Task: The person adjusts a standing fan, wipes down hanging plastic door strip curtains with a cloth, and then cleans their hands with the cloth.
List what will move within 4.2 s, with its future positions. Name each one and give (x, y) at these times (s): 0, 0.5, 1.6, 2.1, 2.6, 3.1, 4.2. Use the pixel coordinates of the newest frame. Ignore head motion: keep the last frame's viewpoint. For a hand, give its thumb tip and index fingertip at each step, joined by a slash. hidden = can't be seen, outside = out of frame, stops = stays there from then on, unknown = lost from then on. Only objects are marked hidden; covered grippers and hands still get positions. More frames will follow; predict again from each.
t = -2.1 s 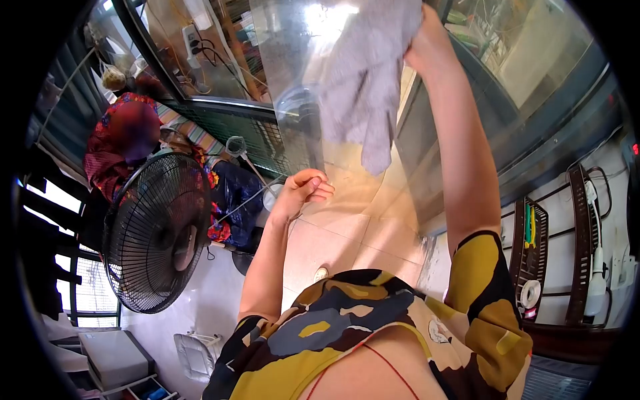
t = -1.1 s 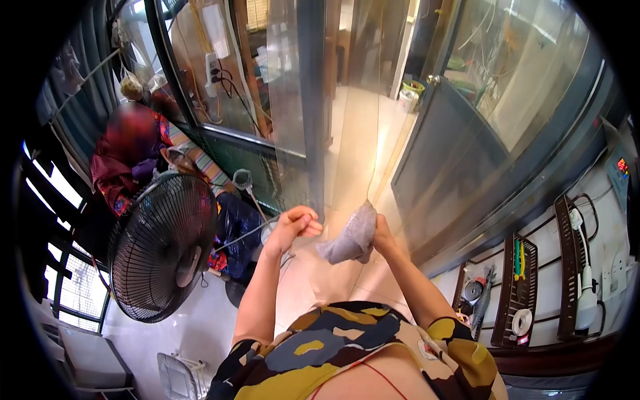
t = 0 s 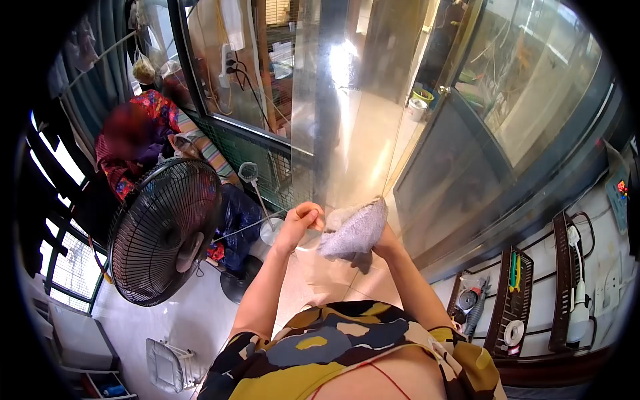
grey cleaning cloth: (356, 234) (385, 264) (336, 214) (373, 58) (348, 115) (350, 44) (371, 73)
clear plastic curtain strip: (358, 135) (364, 141) (356, 118) (361, 130) (357, 109) (353, 123) (356, 148)
left hand: (317, 211)/(322, 213) (314, 218)/(319, 221) (313, 216)/(316, 224) (329, 217)/(332, 226) (321, 211)/(325, 219) (314, 206)/(318, 215) (322, 210)/(325, 218)
right hand: (357, 221)/(355, 208) (387, 240)/(383, 232) (336, 191)/(320, 192) (405, 23)/(383, 20) (367, 70)/(348, 63) (368, 6)/outside (377, 51)/(370, 41)

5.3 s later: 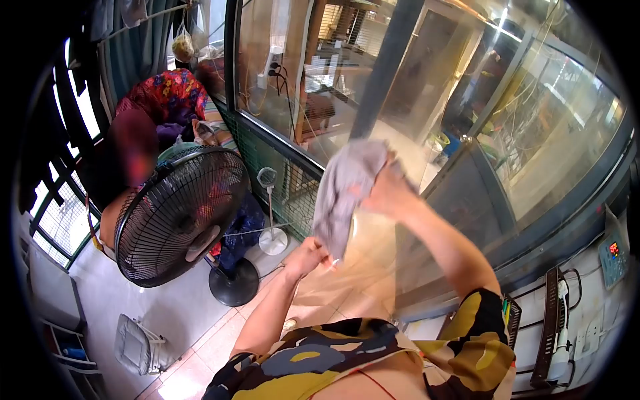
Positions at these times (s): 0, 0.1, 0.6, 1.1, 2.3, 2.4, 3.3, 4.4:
grey cleaning cloth: (345, 190) (365, 125) (364, 103) (377, 96) (399, 84) (432, 41) (369, 258) (338, 336)
clear plastic curtain strip: (380, 170) (381, 177) (389, 180) (397, 164) (406, 159) (401, 165) (379, 208) (368, 252)
left hand: (333, 247)/(336, 252) (336, 245)/(337, 256) (334, 253)/(334, 263) (337, 255)/(337, 265) (340, 247)/(340, 258) (340, 250)/(339, 259) (331, 277)/(338, 267) (314, 323)/(321, 317)
right hand: (353, 184)/(352, 160) (378, 123)/(369, 104) (378, 132)/(373, 100) (392, 96)/(381, 76) (421, 93)/(417, 83) (442, 52)/(450, 40) (378, 270)/(381, 255) (346, 339)/(349, 331)

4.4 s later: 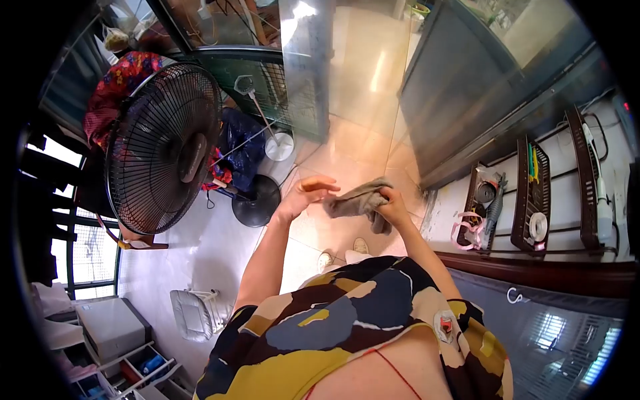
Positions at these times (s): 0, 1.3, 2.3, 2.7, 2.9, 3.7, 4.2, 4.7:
grey cleaning cloth: (360, 202) (384, 175) (357, 228) (387, 8) (267, 71) (271, 151) (274, 259) (258, 164)
clear plastic curtain strip: (360, 100) (377, 120) (359, 138) (335, 165) (320, 169) (303, 181) (309, 141) (305, 191)
left hand: (327, 191)/(332, 183) (339, 208)/(345, 209) (315, 242)/(322, 240) (309, 258)/(317, 257) (304, 260)/(312, 257) (294, 249)/(300, 248) (296, 252)/(303, 248) (295, 257)/(303, 257)
right hand: (369, 203)/(370, 194) (399, 164)/(386, 149) (374, 213)/(362, 201) (392, 14)/outside (292, 109)/(266, 88) (266, 117)/(257, 116) (280, 254)/(284, 250) (247, 131)/(239, 121)

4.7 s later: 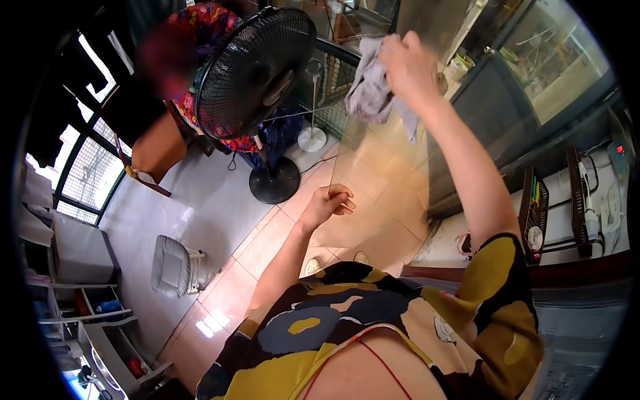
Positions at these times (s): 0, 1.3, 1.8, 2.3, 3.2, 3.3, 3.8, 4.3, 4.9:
grey cleaning cloth: (376, 88) (342, 152) (414, 101) (426, 66) (422, 58) (401, 98) (386, 143) (415, 84) (412, 107)
clear plastic curtain strip: (392, 125) (397, 109) (394, 117) (405, 101) (402, 94) (399, 89) (403, 89) (401, 91) (405, 96)
left hand: (345, 194)/(351, 197) (340, 195)/(345, 193) (342, 207)/(347, 209) (344, 203)/(347, 209) (349, 198)/(353, 203) (346, 196)/(350, 201) (349, 196)/(353, 201) (347, 195)/(351, 199) (340, 199)/(344, 204)
right hand: (381, 64)/(380, 57) (359, 163)/(365, 154) (427, 93)/(432, 81) (450, 69)/(440, 60) (431, 51)/(411, 42) (413, 88)/(394, 80) (398, 129)/(382, 131) (439, 78)/(418, 71) (445, 90)/(426, 83)

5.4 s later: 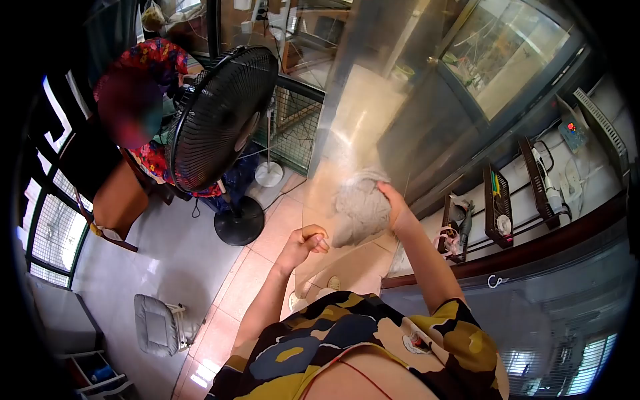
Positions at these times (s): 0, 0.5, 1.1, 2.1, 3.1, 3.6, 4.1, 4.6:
grey cleaning cloth: (361, 208) (412, 84) (377, 226) (423, 205) (335, 94) (302, 277) (415, 100) (317, 271)
clear plastic curtain strip: (370, 125) (385, 130) (394, 156) (373, 164) (370, 177) (375, 164) (382, 201) (386, 173)
left hand: (321, 234)/(326, 237) (334, 237)/(338, 241) (356, 248)/(358, 249) (330, 271)/(334, 268) (333, 283)/(338, 279) (325, 276)/(328, 268) (329, 283)/(335, 269) (322, 275)/(327, 268)
right hand: (379, 177)/(363, 176) (446, 77)/(426, 67) (384, 200)/(369, 204) (432, 195)/(420, 189) (357, 125)/(364, 90) (322, 276)/(323, 269) (426, 79)/(423, 74) (333, 269)/(331, 263)

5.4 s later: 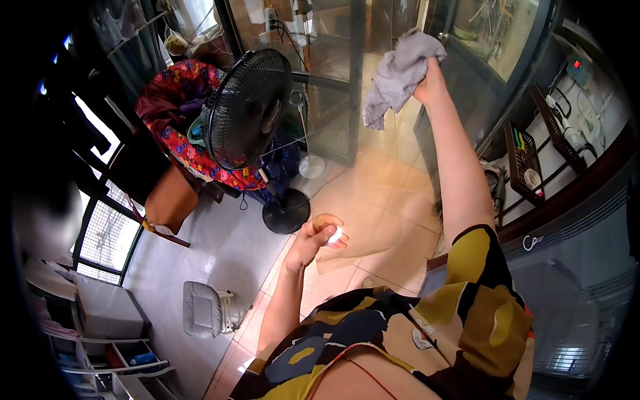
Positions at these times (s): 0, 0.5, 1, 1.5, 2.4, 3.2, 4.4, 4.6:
grey cleaning cloth: (400, 74) (388, 102) (384, 192) (379, 207) (384, 244) (403, 244) (358, 307) (389, 290)
clear plastic curtain strip: (365, 135) (360, 143) (353, 153) (348, 172) (352, 178) (370, 200) (339, 216) (346, 211)
left hand: (334, 227)/(339, 224) (332, 227)/(337, 227) (325, 235)/(331, 226) (318, 259)/(323, 259) (333, 264)/(338, 261) (355, 289)/(359, 284) (310, 307)/(315, 306) (316, 305)/(320, 303)
right hand: (432, 48)/(411, 44) (405, 92)/(394, 92) (379, 202)/(379, 181) (377, 197)/(379, 183) (387, 244)/(384, 235) (398, 263)/(396, 252) (365, 309)/(365, 300) (396, 284)/(401, 272)

